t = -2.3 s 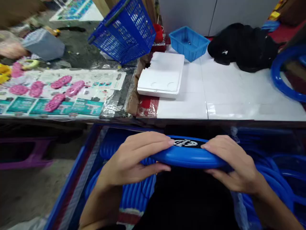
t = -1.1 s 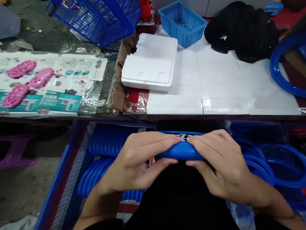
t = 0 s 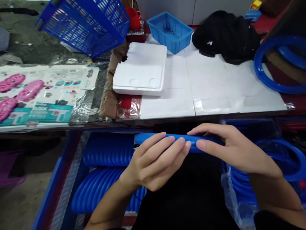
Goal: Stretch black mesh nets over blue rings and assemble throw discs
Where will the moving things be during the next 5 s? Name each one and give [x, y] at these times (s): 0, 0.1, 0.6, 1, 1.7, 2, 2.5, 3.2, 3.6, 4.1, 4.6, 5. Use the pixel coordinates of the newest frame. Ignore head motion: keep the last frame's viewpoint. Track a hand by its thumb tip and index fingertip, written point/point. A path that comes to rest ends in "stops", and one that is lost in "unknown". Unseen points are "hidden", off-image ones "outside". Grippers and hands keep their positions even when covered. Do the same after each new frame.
blue ring disc with black mesh: [181, 143] [181, 141] [182, 138] [182, 140] [188, 141] [191, 144] [193, 143] [185, 142] [191, 146] [192, 142] [195, 139] [195, 137]
left hand: [178, 151]/[189, 152] [179, 150]/[192, 149] [177, 147]/[187, 147] [177, 148]/[190, 150] [184, 151]/[196, 146] [182, 154]/[190, 133] [191, 157]/[200, 140] [160, 151]/[170, 132] [185, 161]/[197, 142] [192, 159]/[206, 142] [186, 151]/[198, 133] [190, 153]/[184, 129]
right hand: [195, 143]/[186, 135] [195, 140]/[186, 132] [196, 136]/[189, 131] [197, 138]/[190, 133] [207, 145]/[196, 132] [198, 158]/[200, 134] [201, 159]/[200, 141] [207, 157]/[210, 136] [205, 169]/[206, 141] [204, 161]/[200, 147] [203, 157]/[204, 133] [211, 152]/[212, 130]

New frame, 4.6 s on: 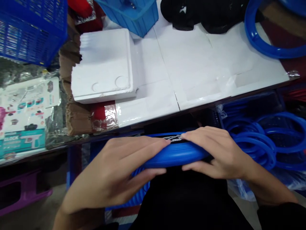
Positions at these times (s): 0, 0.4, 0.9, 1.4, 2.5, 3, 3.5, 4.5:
blue ring disc with black mesh: [171, 149] [173, 146] [176, 150] [177, 167] [198, 133] [197, 120] [199, 125] [206, 141]
left hand: [160, 168]/[170, 144] [168, 166]/[158, 139] [178, 163]/[183, 140] [175, 183]/[184, 168] [199, 133]/[188, 126] [202, 70]/[194, 88] [203, 93]/[193, 93] [207, 135]/[200, 116]
right hand: [185, 167]/[182, 140] [196, 157]/[192, 133] [189, 162]/[181, 138] [191, 180]/[183, 166] [212, 124]/[211, 124] [213, 63]/[208, 81] unknown

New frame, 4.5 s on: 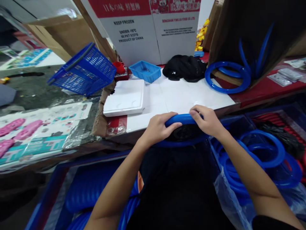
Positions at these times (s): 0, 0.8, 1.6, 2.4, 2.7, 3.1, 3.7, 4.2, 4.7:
blue ring disc with black mesh: [182, 128] [165, 131] [160, 130] [174, 132] [171, 138] [163, 146] [169, 146] [173, 145] [174, 142]
left hand: [181, 122]/[179, 116] [170, 99]/[168, 103] [159, 101]/[158, 111] [156, 141]/[155, 127] [156, 145]/[162, 136] [160, 162]/[161, 146] [165, 152]/[167, 141] [170, 155]/[173, 140] [171, 151]/[173, 139]
right hand: [190, 111]/[190, 115] [171, 98]/[170, 104] [173, 101]/[172, 111] unknown

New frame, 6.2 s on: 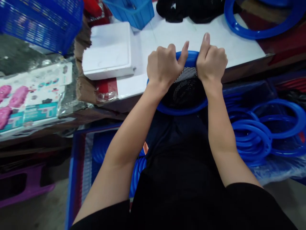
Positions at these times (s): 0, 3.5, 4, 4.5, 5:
blue ring disc with black mesh: [182, 84] [151, 58] [117, 48] [120, 26] [55, 38]
left hand: [189, 44]/[176, 61] [111, 44]/[120, 30] unknown

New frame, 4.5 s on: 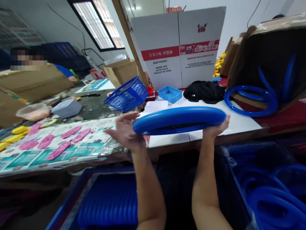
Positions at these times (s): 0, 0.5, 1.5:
blue ring disc with black mesh: [180, 121] [168, 137] [165, 148]
left hand: [108, 129]/[133, 109] [157, 147]/[165, 130] [163, 158]/[167, 141]
right hand: [228, 116]/[212, 112] [195, 132]/[186, 123] [173, 153]/[163, 140]

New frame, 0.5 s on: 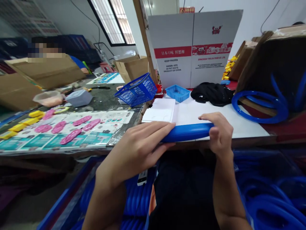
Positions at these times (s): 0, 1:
blue ring disc with black mesh: [181, 133] [179, 143]
left hand: [171, 142]/[180, 127] [176, 153]/[182, 136]
right hand: [208, 131]/[198, 122] [185, 149]/[178, 136]

